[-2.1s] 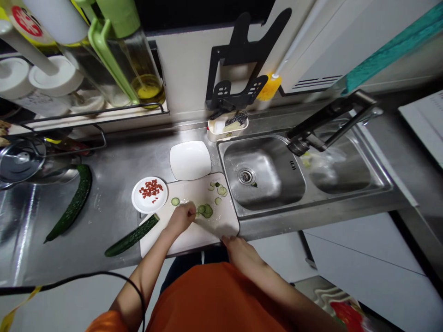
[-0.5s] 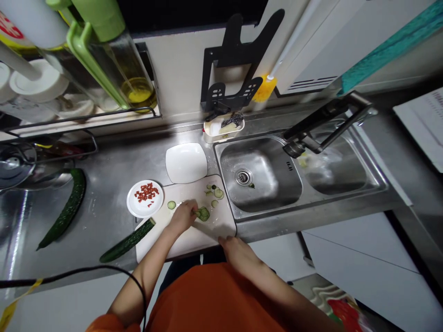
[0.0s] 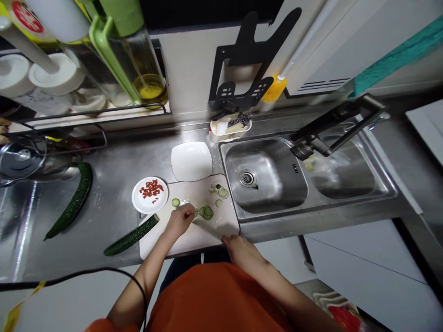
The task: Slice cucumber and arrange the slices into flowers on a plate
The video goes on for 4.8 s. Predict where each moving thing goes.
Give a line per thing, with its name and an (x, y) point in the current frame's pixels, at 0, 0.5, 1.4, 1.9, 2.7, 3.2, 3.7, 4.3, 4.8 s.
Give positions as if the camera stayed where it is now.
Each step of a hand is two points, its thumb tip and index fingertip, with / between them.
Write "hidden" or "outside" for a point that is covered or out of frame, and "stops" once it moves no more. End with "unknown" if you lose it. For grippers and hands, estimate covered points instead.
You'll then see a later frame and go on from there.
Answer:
round cucumber slice: (196, 213) (189, 216) (189, 216) (188, 215) (176, 201) stops
left hand: (192, 214)/(194, 216) (184, 218)/(185, 221) (183, 218)/(185, 220) (183, 216)/(184, 220) (174, 204)/(172, 201) (206, 218)/(209, 212) (205, 215)/(210, 213) (206, 215)/(209, 215) (204, 213)/(209, 210)
right hand: (234, 247)/(225, 246) (230, 248)/(219, 242) (224, 244)/(214, 240) (236, 251)/(224, 245) stops

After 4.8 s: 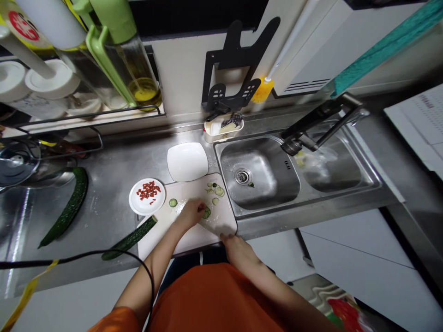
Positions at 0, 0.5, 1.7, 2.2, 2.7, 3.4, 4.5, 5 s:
kitchen knife: (213, 230) (211, 229) (205, 225) (202, 224) (201, 223) (207, 225) (208, 228) (209, 230)
round cucumber slice: (205, 208) (201, 206) (186, 213) (187, 213) (187, 213) (184, 211) (173, 203) (173, 203)
left hand: (202, 211)/(206, 208) (201, 208)/(202, 206) (182, 214)/(184, 216) (181, 214)/(183, 215) (181, 214)/(183, 214) (180, 211)/(181, 213) (201, 212)/(204, 211) (205, 215)/(207, 213)
right hand: (234, 245)/(222, 241) (234, 245)/(223, 242) (227, 243)/(217, 238) (220, 238)/(211, 236) (218, 236)/(211, 235) (230, 242)/(219, 239) stops

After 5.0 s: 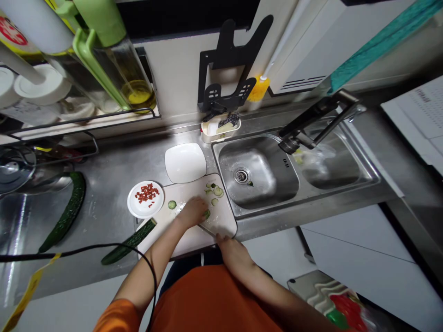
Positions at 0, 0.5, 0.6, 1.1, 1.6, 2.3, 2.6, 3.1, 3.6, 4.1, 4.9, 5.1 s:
kitchen knife: (209, 231) (209, 231) (209, 231) (207, 228) (207, 228) (209, 227) (203, 224) (202, 224) (200, 223) (206, 226) stops
round cucumber slice: hidden hidden (203, 211) (194, 206) (194, 205) (188, 213) (186, 214) (186, 215) (186, 214) (185, 214) (173, 204) (172, 204)
left hand: (204, 216)/(206, 214) (206, 213)/(204, 214) (205, 211)/(205, 212) (188, 209)/(191, 209) (191, 208)/(191, 206) (184, 214)/(185, 214) (181, 215)/(183, 215) (180, 215)/(182, 215) (180, 215)/(183, 216) (181, 214)/(183, 216) (169, 206)/(168, 202) (183, 206)/(184, 205)
right hand: (227, 243)/(219, 240) (228, 242)/(220, 240) (228, 242)/(219, 240) (229, 242)/(219, 239) (230, 243)/(220, 239) (235, 247)/(222, 242) (224, 241)/(215, 237) (220, 240)/(212, 235) (218, 238)/(210, 236) (227, 243)/(218, 241) stops

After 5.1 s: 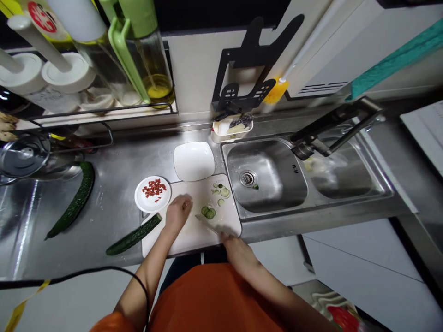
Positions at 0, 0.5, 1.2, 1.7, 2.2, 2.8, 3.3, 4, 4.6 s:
round cucumber slice: hidden hidden (211, 212) (192, 210) (191, 210) (192, 209) (192, 209) (191, 209) (179, 202)
left hand: (190, 204)/(190, 203) (207, 214)/(208, 212) (211, 213)/(212, 214) (190, 211)/(190, 211) (186, 210)/(188, 213) (187, 209)/(189, 210) (186, 209)/(188, 210) (187, 209)/(189, 211) (177, 203)/(176, 206)
right hand: (234, 244)/(223, 240) (232, 243)/(223, 238) (232, 243)/(222, 238) (235, 245)/(223, 240) (228, 242)/(217, 233) (225, 234)/(215, 230) (224, 234)/(214, 230) (227, 240)/(216, 233) (231, 242)/(219, 234)

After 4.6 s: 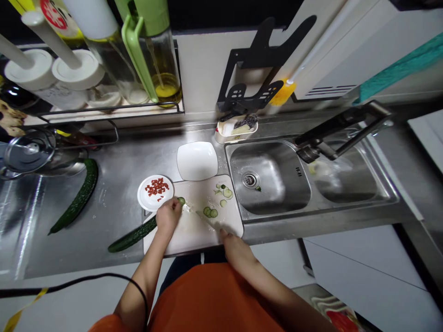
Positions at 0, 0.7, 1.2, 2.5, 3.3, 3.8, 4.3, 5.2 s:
kitchen knife: (212, 223) (212, 224) (217, 230) (215, 226) (210, 223) (209, 222) (213, 226) (215, 227)
round cucumber slice: hidden hidden hidden (194, 211) (194, 212) (194, 211) (195, 212) (181, 201)
left hand: (180, 202)/(179, 205) (196, 204)/(197, 203) (214, 211)/(213, 210) (190, 211)/(192, 210) (189, 211)/(191, 209) (190, 211)/(192, 210) (190, 211)/(192, 211) (178, 202)/(178, 200)

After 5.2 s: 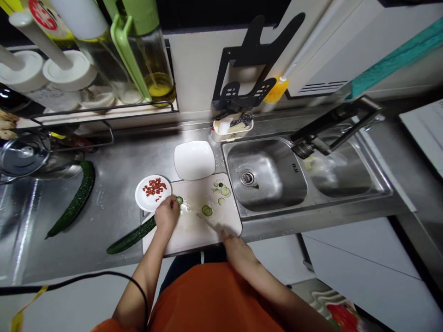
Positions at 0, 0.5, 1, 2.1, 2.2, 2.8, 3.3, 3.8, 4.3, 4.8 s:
round cucumber slice: (206, 209) (206, 209) (208, 210) (193, 211) (193, 211) (191, 210) (191, 211) (191, 211) (179, 201) (180, 200)
left hand: (176, 201)/(176, 200) (199, 206)/(199, 206) (208, 212)/(207, 210) (189, 210)/(191, 210) (189, 210)/(190, 211) (186, 211)/(190, 209) (187, 210)/(189, 210) (188, 210)/(189, 210) (177, 203)/(177, 204) (178, 201)/(178, 200)
right hand: (233, 245)/(223, 238) (233, 241)/(224, 237) (232, 241)/(223, 239) (238, 246)/(225, 238) (238, 247)/(225, 239) (226, 237)/(218, 234) (225, 236)/(217, 233) (230, 240)/(220, 237) stops

